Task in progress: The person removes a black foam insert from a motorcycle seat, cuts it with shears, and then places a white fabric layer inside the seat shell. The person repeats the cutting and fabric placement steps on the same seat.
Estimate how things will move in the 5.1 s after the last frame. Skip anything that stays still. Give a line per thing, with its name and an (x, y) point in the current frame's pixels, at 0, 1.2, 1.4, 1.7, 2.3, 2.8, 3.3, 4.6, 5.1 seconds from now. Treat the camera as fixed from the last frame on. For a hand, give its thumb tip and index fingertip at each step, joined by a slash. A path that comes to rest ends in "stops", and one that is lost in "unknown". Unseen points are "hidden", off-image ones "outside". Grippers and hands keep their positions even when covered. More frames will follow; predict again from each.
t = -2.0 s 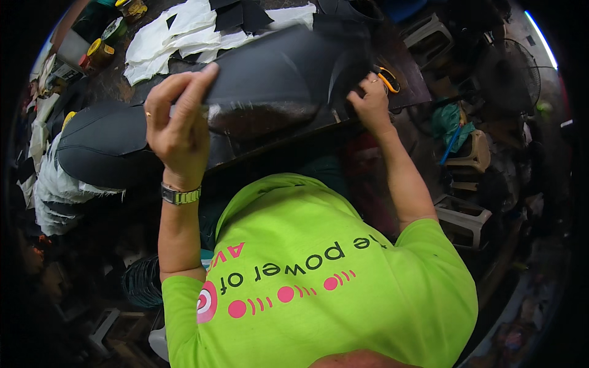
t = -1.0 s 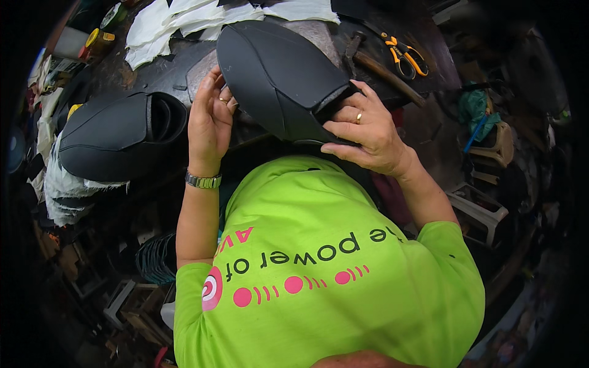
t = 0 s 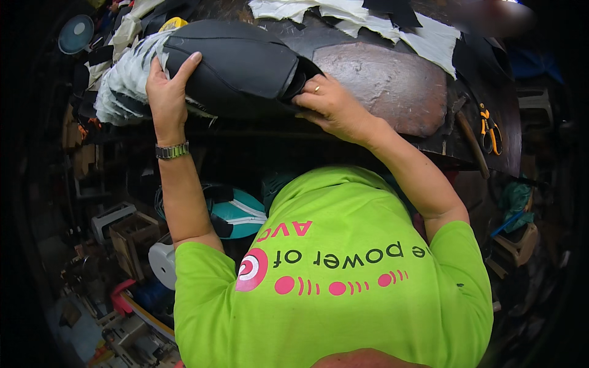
black shoe upper: (241, 66) (240, 71) (240, 72) (239, 65) (220, 67) stops
black shoe upper with teal lining: hidden hidden hidden hidden hidden (503, 53) (522, 62) (417, 102) (417, 102)
left hand: (198, 51)/(186, 42) (203, 51)/(183, 45) (205, 51)/(185, 45) (212, 52)/(171, 37) (155, 77)/(139, 68) (144, 124)/(134, 103) (371, 134)/(385, 110) (356, 100)/(346, 62) (407, 106)/(424, 90)
right hand: (301, 117)/(295, 104) (285, 90)/(291, 93) (288, 94)/(294, 93) (294, 113)/(294, 51) (272, 104)/(242, 54) (453, 39)/(468, 28) (521, 66)/(526, 62) (459, 131)/(468, 117) (484, 137)/(493, 130)

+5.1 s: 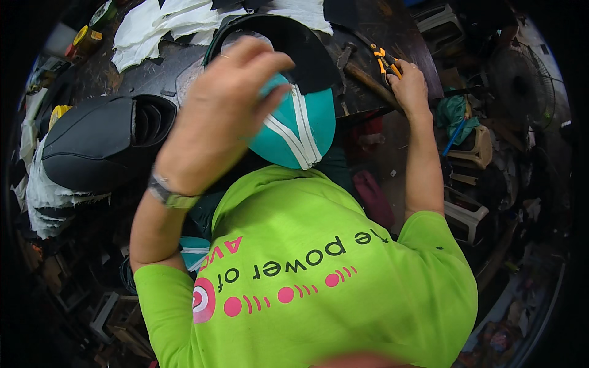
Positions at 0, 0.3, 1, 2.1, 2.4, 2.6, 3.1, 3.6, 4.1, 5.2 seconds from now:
black shoe upper with teal lining: (283, 85) (277, 85) (262, 81) (260, 79) (260, 80) (260, 81) (262, 81) (264, 81) (267, 81) (292, 62)
orange and black scissors: (382, 58) (385, 59) (325, 87) (349, 151) (344, 147) (349, 145) (339, 145) (339, 144) (330, 140) (332, 131)
left hand: (277, 92)/(286, 66) (315, 137)/(318, 95) (278, 114)/(277, 75) (276, 104)/(279, 92) (272, 113)/(281, 101) (274, 115)/(283, 103) (278, 118)/(282, 110) (277, 121)/(281, 111) (280, 132)/(288, 123) (255, 123)/(280, 94)
right hand: (390, 74)/(398, 64) (391, 75)/(395, 71) (308, 109)/(323, 103) (370, 170)/(351, 178) (360, 157)/(350, 174) (364, 159)/(354, 171) (355, 157)/(349, 171) (351, 155)/(351, 166) (338, 162)/(353, 157) (336, 147)/(338, 150)

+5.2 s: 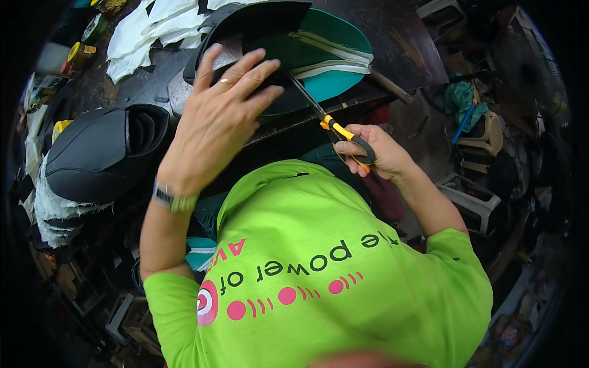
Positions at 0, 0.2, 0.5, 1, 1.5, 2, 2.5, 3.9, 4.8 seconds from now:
black shoe upper with teal lining: (278, 57) (264, 61) (258, 72) (255, 74) (259, 73) (261, 72) (263, 74) (247, 67) (233, 73)
orange and black scissors: (331, 125) (347, 116) (344, 114) (345, 112) (353, 112) (343, 111) (347, 119) (385, 36) (391, 38)
left hand: (248, 122)/(271, 91) (272, 125)/(280, 97) (291, 86)/(301, 76) (290, 79)/(289, 77) (298, 76)/(296, 74) (303, 69)/(300, 66) (308, 82)/(303, 78) (262, 123)/(271, 105) (225, 129)/(220, 108)
right hand: (336, 141)/(339, 144) (346, 135)/(349, 140) (346, 133)/(351, 138) (344, 137)/(357, 136) (358, 153)/(385, 129) (346, 146)/(373, 125) (347, 157)/(375, 135) (395, 48)/(403, 46) (257, 113)/(244, 108)

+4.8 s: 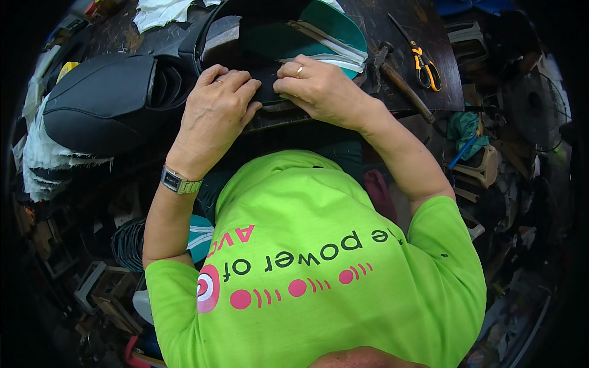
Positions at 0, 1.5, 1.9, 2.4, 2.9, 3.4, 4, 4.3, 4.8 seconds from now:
black shoe upper with teal lining: (276, 51) (345, 49) (330, 43) (329, 40) (326, 46) (320, 52) (318, 56) stops
orange and black scissors: (419, 58) (419, 58) (419, 58) (419, 58) (419, 58) (424, 55) (449, 41) (362, 111) (363, 124)
left hand: (253, 104)/(254, 82) (330, 106)/(337, 68) (299, 84)/(316, 58) (296, 79)/(301, 71) (299, 68)/(303, 48) (289, 66)/(299, 55) (295, 72)/(299, 59) (295, 69)/(295, 55) (287, 83)/(293, 70)
right hand: (289, 96)/(279, 87) (361, 19)/(356, 3) (409, 79)/(415, 66) (325, 85)/(326, 67) (314, 65)/(312, 55) (436, 61)/(439, 51) (444, 65)/(435, 56) (373, 133)/(356, 128) (392, 127)/(370, 151)

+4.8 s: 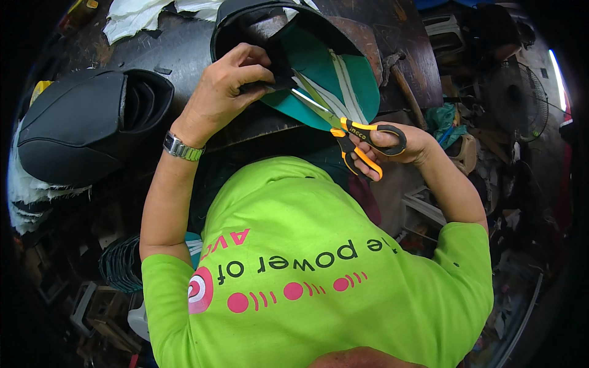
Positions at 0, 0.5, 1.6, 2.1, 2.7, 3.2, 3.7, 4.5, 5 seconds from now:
orange and black scissors: (343, 128) (344, 128) (337, 131) (346, 139) (367, 24) (345, 22) (374, 91) (352, 103) (365, 103)
left hand: (265, 91)/(270, 77) (260, 91)/(270, 78) (263, 97)/(270, 82) (262, 96)/(270, 82) (321, 25)/(342, 9) (304, 50)/(306, 45) (305, 41)/(314, 34) (320, 35)/(323, 26) (317, 39)/(330, 28)
right hand: (376, 133)/(352, 156) (373, 132)/(354, 155) (358, 140)/(351, 155) (361, 158)/(358, 154) (339, 52)/(350, 35) (330, 48)/(341, 41) (377, 118)/(388, 106) (359, 131)/(375, 124) (377, 128)/(386, 120)

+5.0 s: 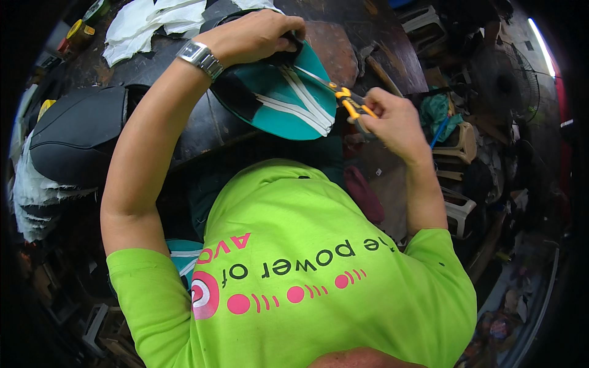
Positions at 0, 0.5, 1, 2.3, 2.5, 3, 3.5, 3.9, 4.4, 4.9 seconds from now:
black shoe upper with teal lining: (271, 74) (266, 69) (251, 44) (251, 44) (251, 44) (251, 44) (256, 63) stops
orange and black scissors: (343, 95) (376, 35) stops
white fabric with black patch: hidden hidden hidden (260, 70) (261, 129) (266, 115) (261, 94) stops
left hand: (290, 43)/(301, 32) (277, 136)/(294, 94) (275, 108)/(277, 85) (133, 58)/(213, 43) (209, 99)/(224, 97) (222, 113)/(217, 82) (232, 95)/(235, 85) (229, 89)/(230, 82) stops
right hand: (360, 117)/(367, 109) (384, 48)/(392, 47) (367, 15)/(371, 8) (331, 47)/outside (280, 105)/(276, 73) (297, 96)/(282, 75) (286, 73)/(277, 64) (280, 74)/(276, 63) (283, 73)/(276, 62) (275, 86)/(278, 66)

